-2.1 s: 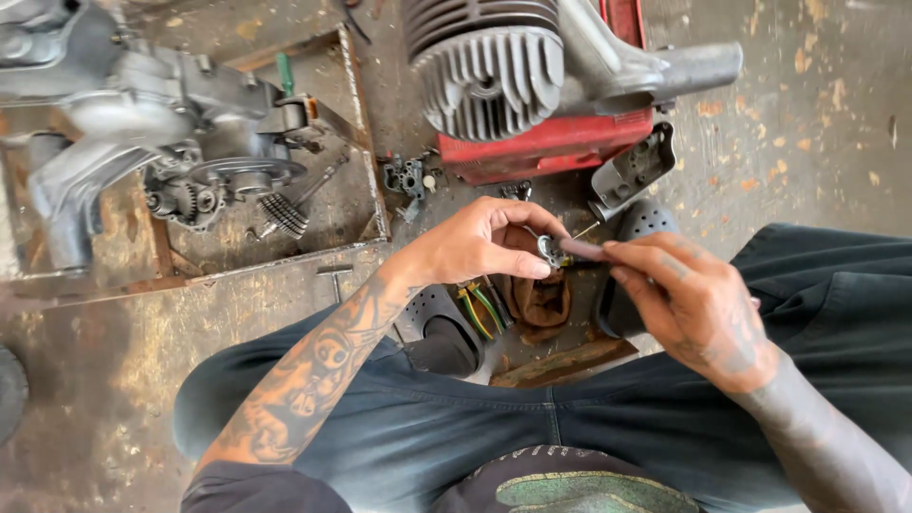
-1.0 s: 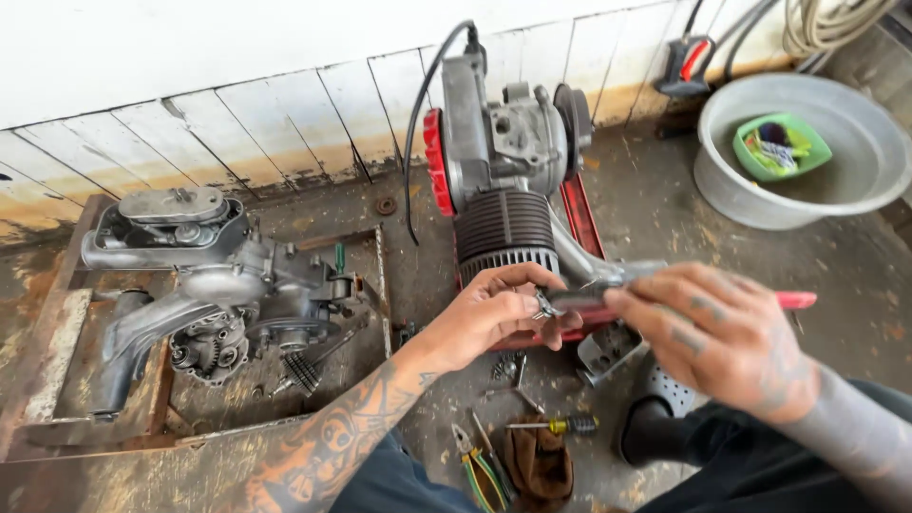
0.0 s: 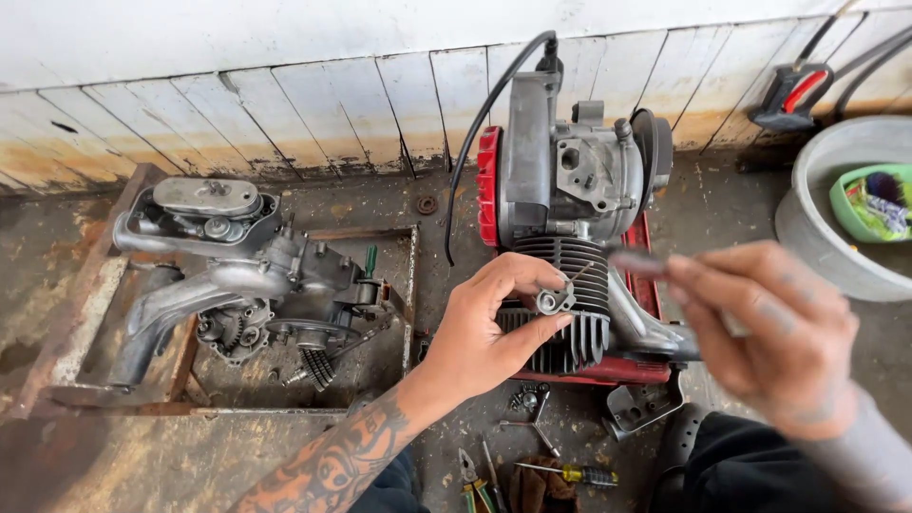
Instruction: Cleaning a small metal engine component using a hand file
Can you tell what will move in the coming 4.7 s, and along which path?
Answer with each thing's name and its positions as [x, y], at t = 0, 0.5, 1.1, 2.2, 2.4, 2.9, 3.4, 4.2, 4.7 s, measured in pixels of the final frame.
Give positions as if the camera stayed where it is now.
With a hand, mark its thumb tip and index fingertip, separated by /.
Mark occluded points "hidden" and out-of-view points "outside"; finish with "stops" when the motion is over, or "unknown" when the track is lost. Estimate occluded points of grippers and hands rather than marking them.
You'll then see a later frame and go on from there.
pink-handled brush: [691, 278] [682, 310] [684, 290] [681, 302] [695, 295] [677, 300] [673, 304] [657, 320] [675, 302]
left hand: [562, 324]/[558, 289] [573, 326]/[572, 280] [553, 322]/[564, 279] [531, 304]/[555, 305] [549, 317]/[581, 297] [566, 326]/[568, 264] [561, 317]/[555, 264] [552, 323]/[561, 274] [559, 325]/[551, 280]
right hand: [683, 287]/[678, 264] [645, 309]/[633, 291] [640, 290]/[637, 277] [637, 308]/[627, 295] [659, 300]/[649, 277] [643, 316]/[627, 289] [642, 316]/[628, 292] [620, 333]/[605, 307] [636, 309]/[623, 288]

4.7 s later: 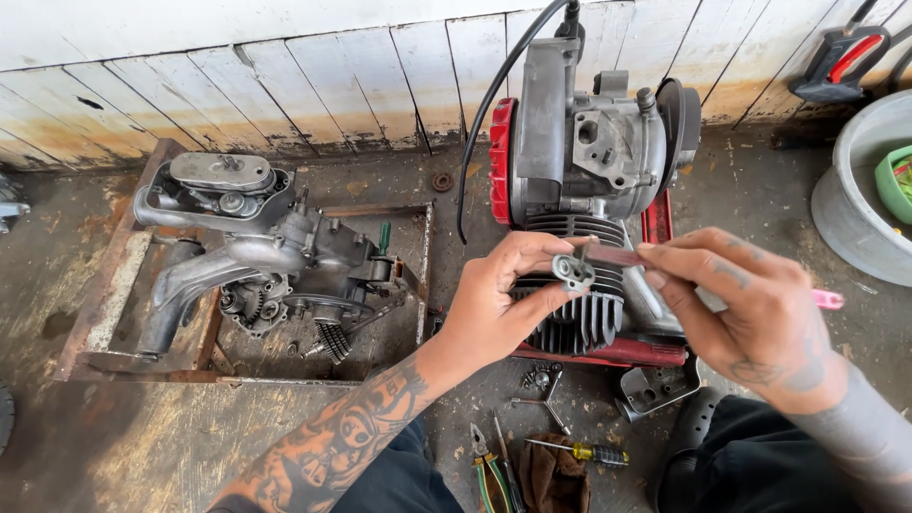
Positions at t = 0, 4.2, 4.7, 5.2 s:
pink-handled brush: [698, 274] hidden hidden [719, 250]
left hand: [575, 299]/[566, 252] [568, 252]/[571, 254] [575, 305]/[576, 257] [590, 306]/[596, 249]

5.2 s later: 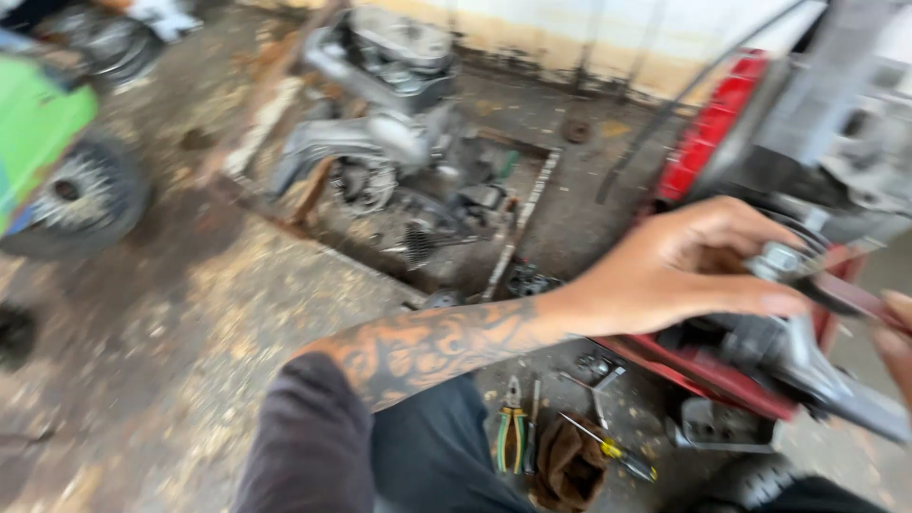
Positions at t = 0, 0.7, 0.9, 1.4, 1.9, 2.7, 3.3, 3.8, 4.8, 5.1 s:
small silver carburetor part: hidden [777, 293] [764, 282] [743, 271] [748, 259] [749, 265] [748, 277] [750, 294] [759, 272] [757, 287]
pink-handled brush: [869, 305] outside [892, 335] [888, 334] [907, 348] outside outside [907, 341] outside outside
left hand: [761, 307]/[791, 249] [756, 316]/[786, 282] [744, 316]/[774, 276] [726, 300]/[754, 263] [728, 292]/[751, 259] [734, 293]/[758, 264] [732, 311]/[748, 276] [736, 328]/[749, 288] [742, 305]/[754, 269] [742, 323]/[758, 284]
right hand: [876, 334]/[861, 326] [871, 315]/[877, 286] [834, 333]/[832, 304] [830, 332]/[827, 297] [838, 342]/[839, 313] [856, 337]/[851, 302] [870, 326]/[869, 300] [841, 336]/[846, 302] [888, 342]/[891, 304] [860, 347]/[865, 310]

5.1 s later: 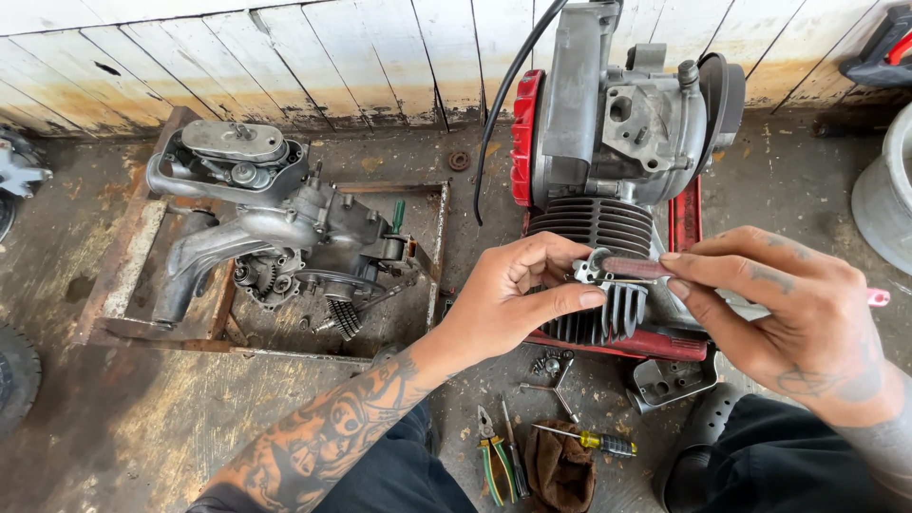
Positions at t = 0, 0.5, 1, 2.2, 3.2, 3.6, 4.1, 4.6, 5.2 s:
small silver carburetor part: [593, 269] [589, 267] [591, 268] [586, 281] [610, 292] [616, 292] [609, 302] [592, 282] [584, 284]
pink-handled brush: [730, 281] [731, 280] [734, 277] [727, 284] [714, 285] [667, 291] [674, 291] [687, 287] [701, 292]
left hand: [590, 305]/[595, 266] [590, 304]/[590, 264] [591, 304]/[590, 266] [595, 310]/[589, 269] [586, 307]/[608, 284] [592, 307]/[614, 294] [609, 331]/[619, 270] [597, 312]/[599, 254] [593, 313]/[586, 259]
right hand: [685, 295]/[673, 264] [685, 293]/[672, 264] [685, 288]/[676, 258] [683, 293]/[678, 270] [656, 295]/[647, 262] [650, 304]/[626, 302] [649, 309]/[630, 306] [653, 299]/[658, 279] [670, 307]/[656, 286]

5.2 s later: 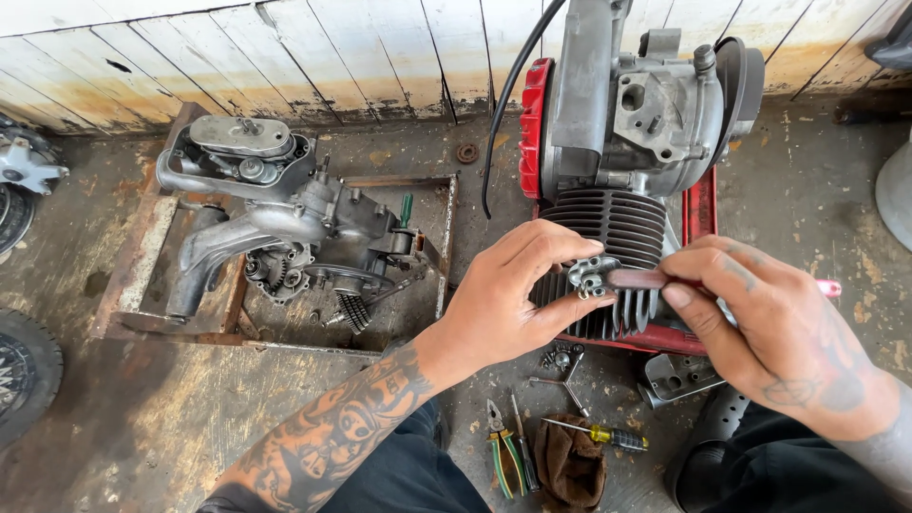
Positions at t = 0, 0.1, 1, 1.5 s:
pink-handled brush: [712, 282] [719, 281] [756, 288] [739, 279]
right hand: [681, 297]/[666, 277] [683, 295]/[673, 270] [684, 316]/[678, 285] [690, 290]/[682, 268]

